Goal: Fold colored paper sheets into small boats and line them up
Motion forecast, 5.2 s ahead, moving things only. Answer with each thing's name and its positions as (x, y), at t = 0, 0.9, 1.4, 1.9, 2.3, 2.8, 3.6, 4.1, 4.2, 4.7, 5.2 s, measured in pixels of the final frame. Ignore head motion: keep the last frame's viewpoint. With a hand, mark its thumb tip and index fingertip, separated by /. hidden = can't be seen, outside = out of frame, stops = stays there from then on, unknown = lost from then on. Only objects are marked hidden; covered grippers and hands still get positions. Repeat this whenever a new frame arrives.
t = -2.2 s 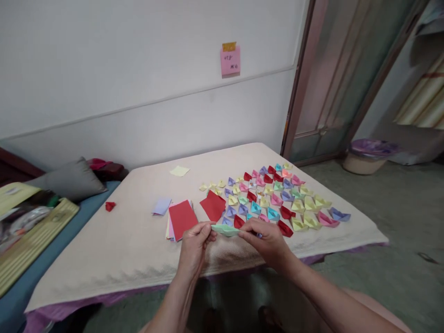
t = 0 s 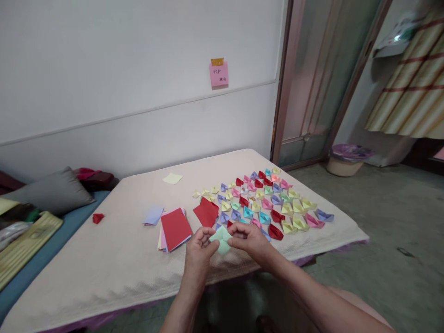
light green origami paper boat: (221, 240) (223, 232) (223, 231) (227, 231) (226, 232) (224, 233) (225, 229) (229, 227) (227, 235) stops
left hand: (220, 240)/(215, 234) (218, 242)/(221, 238) (222, 241)/(219, 243) (223, 235)/(222, 235) (218, 233)/(221, 241) (228, 238)/(226, 233) (218, 236)/(222, 236) (217, 232)/(217, 226) (217, 230)/(221, 232) (219, 238)/(219, 234) (221, 238)/(214, 234)
right hand: (228, 240)/(230, 238) (235, 236)/(231, 239) (232, 238)/(233, 228) (231, 233)/(233, 234) (232, 229)/(234, 236) (230, 229)/(233, 237) (230, 229)/(233, 231) (239, 235)/(237, 230) (237, 239)/(235, 236) (232, 235)/(228, 235) (236, 238)/(232, 233)

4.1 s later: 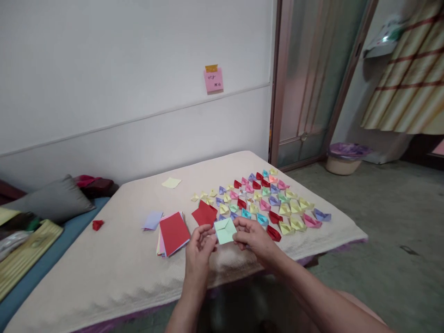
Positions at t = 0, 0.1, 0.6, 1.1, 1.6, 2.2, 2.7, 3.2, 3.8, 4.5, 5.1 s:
light green origami paper boat: (225, 230) (223, 238) (221, 242) (220, 239) (218, 244) (222, 243) (221, 239) (219, 236) (225, 238) (221, 238) (222, 241)
left hand: (213, 235)/(213, 229) (213, 233)/(218, 235) (215, 241)/(216, 237) (216, 241)/(210, 238) (225, 244)/(225, 244) (219, 241)/(219, 246) (219, 241)/(218, 239) (219, 240)/(220, 244) (223, 242)/(226, 243) (225, 243)/(224, 250) (219, 237)/(221, 239)
right hand: (234, 238)/(233, 233) (233, 242)/(230, 238) (228, 237)/(224, 238) (231, 241)/(227, 236) (226, 240)/(227, 249) (227, 237)/(230, 246) (230, 233)/(233, 242) (232, 232)/(235, 240) (230, 237)/(230, 238) (230, 240)/(225, 243) (228, 237)/(225, 237)

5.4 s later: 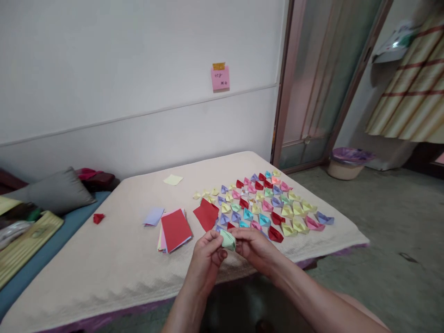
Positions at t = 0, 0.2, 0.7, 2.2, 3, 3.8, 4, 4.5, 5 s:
left hand: (222, 235)/(221, 236) (232, 243)/(221, 227) (227, 240)/(227, 237) (216, 236)/(219, 240) (221, 238)/(227, 241) (226, 244)/(223, 235) (226, 242)/(223, 235) (226, 243)/(223, 235) (225, 238)/(223, 235)
right hand: (232, 233)/(231, 234) (232, 233)/(234, 235) (232, 233)/(233, 233) (228, 242)/(226, 235) (232, 238)/(231, 233) (230, 240)/(227, 236) (232, 242)/(227, 236) (234, 243)/(229, 234) (231, 239)/(229, 235)

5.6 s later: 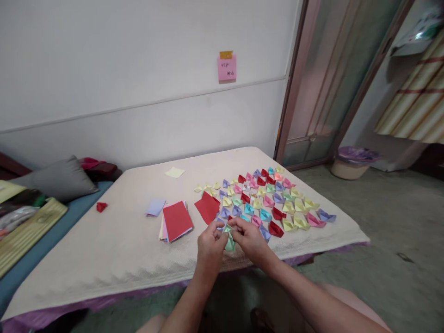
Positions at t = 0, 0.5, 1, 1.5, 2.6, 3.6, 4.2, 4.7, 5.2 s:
light green origami paper boat: (228, 237) (229, 235) (230, 234) (228, 228) (266, 192) (287, 173) stops
right hand: (231, 232)/(227, 229) (233, 230)/(230, 227) (235, 238)/(229, 228) (232, 233)/(230, 229) (268, 190)/(265, 197) (288, 169)/(291, 170) unknown

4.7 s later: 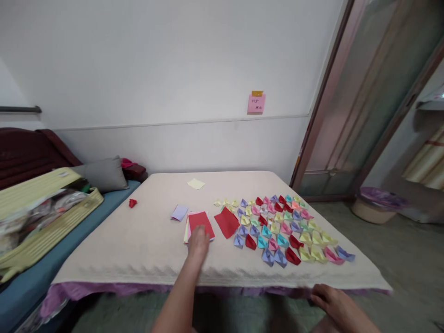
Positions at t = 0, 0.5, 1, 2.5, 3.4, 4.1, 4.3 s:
red paper sheet: (227, 222) (227, 222) (227, 222) (243, 220) (247, 245) (252, 256) (253, 254)
left hand: (207, 234)/(206, 229) (210, 239)/(207, 231) (234, 246)/(231, 232) (228, 216)/(235, 211) (243, 233)/(243, 239) (237, 240)/(240, 239) (237, 241)/(240, 242)
right hand: (311, 293)/(312, 302) (318, 293)/(319, 303) (317, 292)/(317, 301) (263, 229)/(255, 228) (261, 239)/(257, 231) (266, 237)/(263, 236) (269, 238)/(266, 242)

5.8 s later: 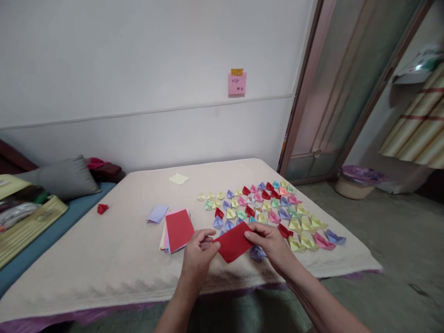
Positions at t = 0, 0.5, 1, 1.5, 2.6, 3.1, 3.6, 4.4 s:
red paper sheet: (234, 242) (225, 235) (225, 229) (227, 230) (228, 232) (227, 233) (236, 238) (234, 232)
left hand: (219, 241)/(216, 233) (220, 235)/(226, 233) (219, 235)/(223, 232) (225, 238)/(231, 236) (229, 241)/(228, 234) (223, 237)/(217, 235) (227, 244)/(227, 234) (229, 247)/(221, 230)
right hand: (245, 231)/(244, 235) (245, 246)/(234, 246) (238, 242)/(238, 246) (241, 238)/(246, 244) (235, 243)/(239, 230) (230, 250)/(229, 237) (242, 241)/(237, 222) (240, 239)/(244, 244)

